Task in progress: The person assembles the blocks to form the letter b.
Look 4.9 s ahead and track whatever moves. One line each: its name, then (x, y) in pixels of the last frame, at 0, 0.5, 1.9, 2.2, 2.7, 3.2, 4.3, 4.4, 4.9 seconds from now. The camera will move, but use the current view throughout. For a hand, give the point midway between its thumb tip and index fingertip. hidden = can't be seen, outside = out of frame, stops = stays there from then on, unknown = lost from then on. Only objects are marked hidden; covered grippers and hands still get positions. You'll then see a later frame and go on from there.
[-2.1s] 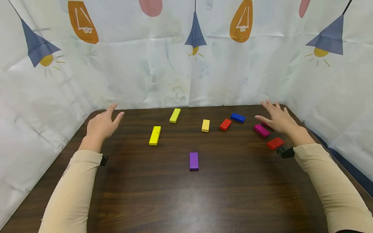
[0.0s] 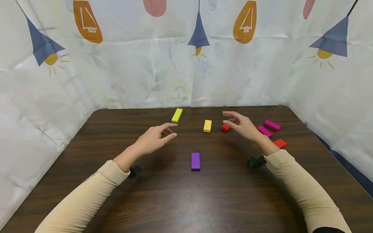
purple block: (196, 161) (196, 161) (196, 161) (195, 161) (195, 160) (195, 158) (193, 152) stops
short pale orange-yellow block: (207, 126) (207, 126) (207, 125) (207, 126) (206, 126) (203, 128) (196, 131) stops
left hand: (171, 131) (181, 144) (189, 163) (189, 163) (188, 162) (188, 159) (186, 151) (186, 150) (185, 146)
right hand: (218, 117) (210, 121) (203, 125) (203, 125) (203, 126) (199, 127) (192, 132) stops

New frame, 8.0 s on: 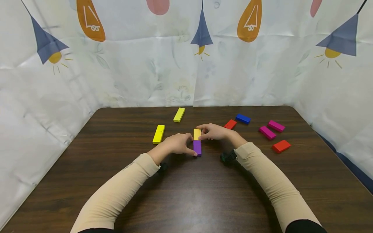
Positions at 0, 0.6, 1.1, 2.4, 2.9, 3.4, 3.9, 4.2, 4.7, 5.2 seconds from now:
long bright yellow block: (159, 134) (159, 134) (159, 134) (159, 134) (159, 134) (159, 134) (163, 134) (168, 134) (173, 134) (175, 135)
left hand: (189, 148) (189, 149) (188, 149) (158, 123) (149, 127) (151, 130) (156, 131) (161, 131) (166, 131) (167, 132)
right hand: (192, 134) (191, 134) (191, 134) (193, 138) (193, 141) (192, 141) (192, 142) stops

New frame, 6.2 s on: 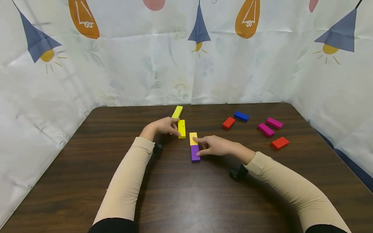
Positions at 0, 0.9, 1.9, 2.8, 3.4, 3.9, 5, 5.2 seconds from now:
purple block: (195, 153) (194, 163) hidden (193, 164) stops
short pale orange-yellow block: (194, 138) (192, 146) hidden (190, 147) stops
long bright yellow block: (182, 129) (187, 129) (190, 131) stops
left hand: (174, 127) (180, 128) (183, 130) stops
right hand: (189, 148) (188, 158) unknown

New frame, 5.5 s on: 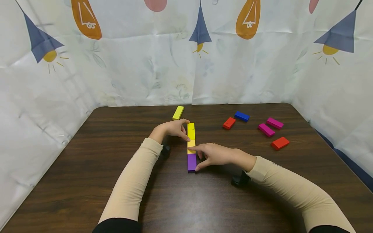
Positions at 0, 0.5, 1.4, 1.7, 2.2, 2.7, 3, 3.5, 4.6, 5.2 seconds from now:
long pale lemon-yellow block: (178, 113) (178, 113) (178, 113) (178, 113) (178, 113) (179, 113) (183, 113) (186, 113) (189, 116) (190, 116)
left hand: (184, 131) (184, 130) (186, 145) stops
right hand: (186, 161) (187, 157) (189, 122) (183, 117) (175, 117) (176, 118) (180, 118) (184, 118) (188, 121) (188, 122)

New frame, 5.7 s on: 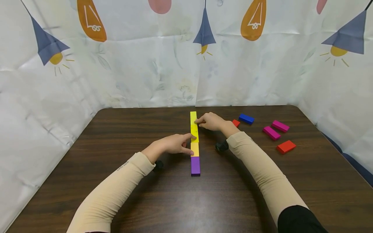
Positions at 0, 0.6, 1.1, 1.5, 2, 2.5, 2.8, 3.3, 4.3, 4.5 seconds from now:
right hand: (192, 124) (191, 124) (191, 124) (192, 125) (192, 137) (192, 150) (192, 151) (192, 151) (218, 129) (221, 128)

